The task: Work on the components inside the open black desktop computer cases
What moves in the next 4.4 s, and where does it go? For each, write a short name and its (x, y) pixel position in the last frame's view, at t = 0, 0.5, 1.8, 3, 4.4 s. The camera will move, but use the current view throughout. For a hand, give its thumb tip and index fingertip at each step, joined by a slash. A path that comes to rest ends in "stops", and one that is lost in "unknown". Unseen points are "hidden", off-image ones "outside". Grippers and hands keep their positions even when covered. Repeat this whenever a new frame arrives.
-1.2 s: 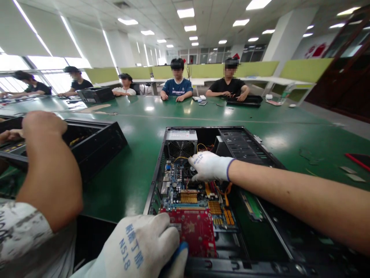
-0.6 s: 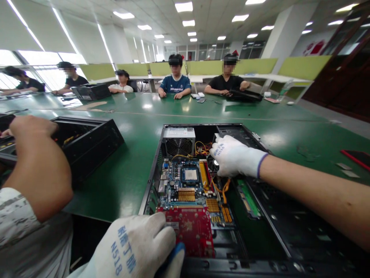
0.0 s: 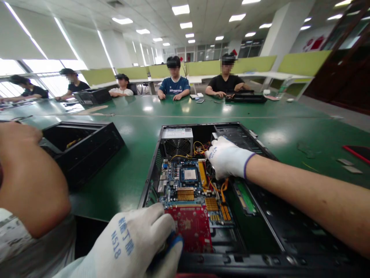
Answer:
left hand: (172, 238)/(168, 242) (191, 178)/(190, 172) (189, 179)/(194, 169) (190, 179)/(194, 168) (190, 180)/(192, 171)
right hand: (217, 177)/(213, 162) (209, 175)/(207, 158) (206, 163)/(209, 152) stops

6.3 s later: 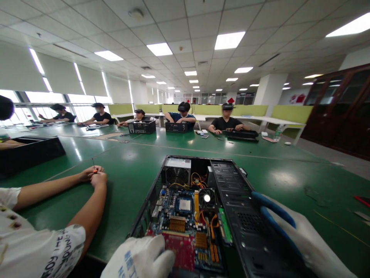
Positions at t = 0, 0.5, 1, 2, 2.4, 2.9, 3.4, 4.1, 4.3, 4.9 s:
black computer case with red graphics card: (203, 216) (149, 193) (105, 186) (100, 174) stops
black computer case with teal fan: (179, 127) (179, 127) (179, 127) (179, 127) (179, 127) (179, 127) (182, 149) (183, 151) (185, 159) (191, 192)
left hand: outside/(172, 266) (151, 222)/(149, 204) (148, 191)/(145, 182) (200, 209)/(195, 200) (200, 210)/(196, 201) (198, 202)/(196, 195) (195, 156)/(192, 152) (199, 157)/(195, 152) (201, 168)/(195, 160) (203, 240)/(195, 218)
right hand: (263, 208)/(253, 192) (187, 179)/(186, 167) unknown

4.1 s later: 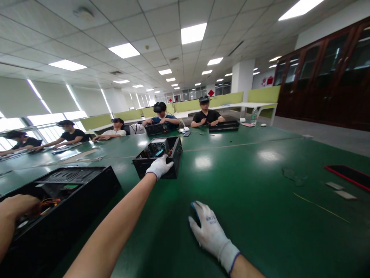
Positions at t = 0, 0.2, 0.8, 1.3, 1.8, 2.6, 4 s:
black computer case with teal fan: (158, 158) (157, 169) (91, 275) hidden hidden outside outside
CPU cooler with teal fan blades: (160, 153) (160, 153) (160, 153) (160, 153) (160, 153) (184, 221) (152, 247)
left hand: (172, 163)/(168, 158) (172, 177)/(166, 168) outside/(150, 258) outside outside outside outside
right hand: (191, 218)/(193, 203) (192, 215)/(195, 201) (187, 193)/(190, 195) (192, 257)/(212, 264) outside (186, 239)/(183, 234) (145, 234)/(156, 252)

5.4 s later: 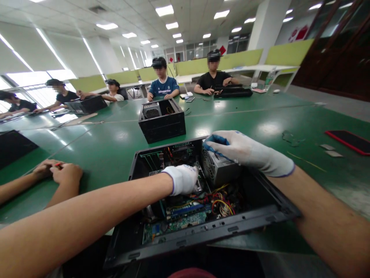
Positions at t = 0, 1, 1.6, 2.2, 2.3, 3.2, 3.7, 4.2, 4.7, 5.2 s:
black computer case with teal fan: (199, 201) (212, 189) (211, 190) stops

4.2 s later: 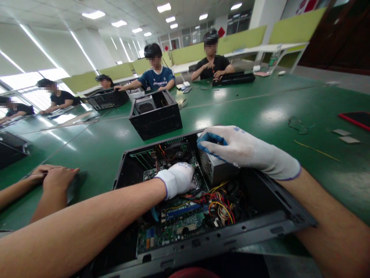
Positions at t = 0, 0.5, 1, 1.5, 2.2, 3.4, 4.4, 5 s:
black computer case with teal fan: (199, 199) (200, 201) (200, 200) (203, 198) (183, 192) (65, 177) (20, 187) (20, 187)
black computer case with mesh front and yellow-labelled power supply: (156, 114) (156, 114) (156, 114) (156, 114) (156, 114) (156, 114) (151, 136) (159, 189)
right hand: (200, 144)/(205, 148) (201, 145)/(206, 148) (200, 144)/(205, 148) (200, 144)/(200, 145) (252, 166)/(241, 147) (99, 154)/(113, 142) (148, 148)/(157, 141) (175, 261)/(170, 238)

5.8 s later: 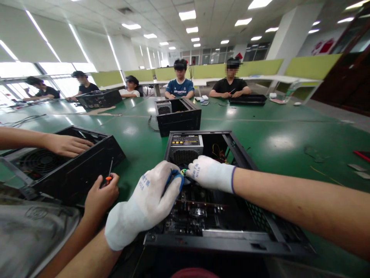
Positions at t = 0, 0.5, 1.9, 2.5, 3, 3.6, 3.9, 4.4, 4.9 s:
black computer case with mesh front and yellow-labelled power supply: (211, 197) (211, 196) (219, 197) stops
black CPU fan with green logo: (185, 175) (198, 169) (219, 156) (219, 155) (220, 155) (220, 156) (220, 156) (220, 157) (214, 162)
left hand: (180, 177)/(183, 177) (181, 178)/(182, 180) (189, 184)/(194, 172) (190, 183)/(193, 172) (190, 180)/(195, 173) (190, 182)/(193, 174) (190, 183)/(193, 174) (190, 185)/(193, 175) (200, 182)/(198, 165)
right hand: (195, 180)/(194, 177) (213, 180)/(209, 180) (220, 165)/(221, 164) stops

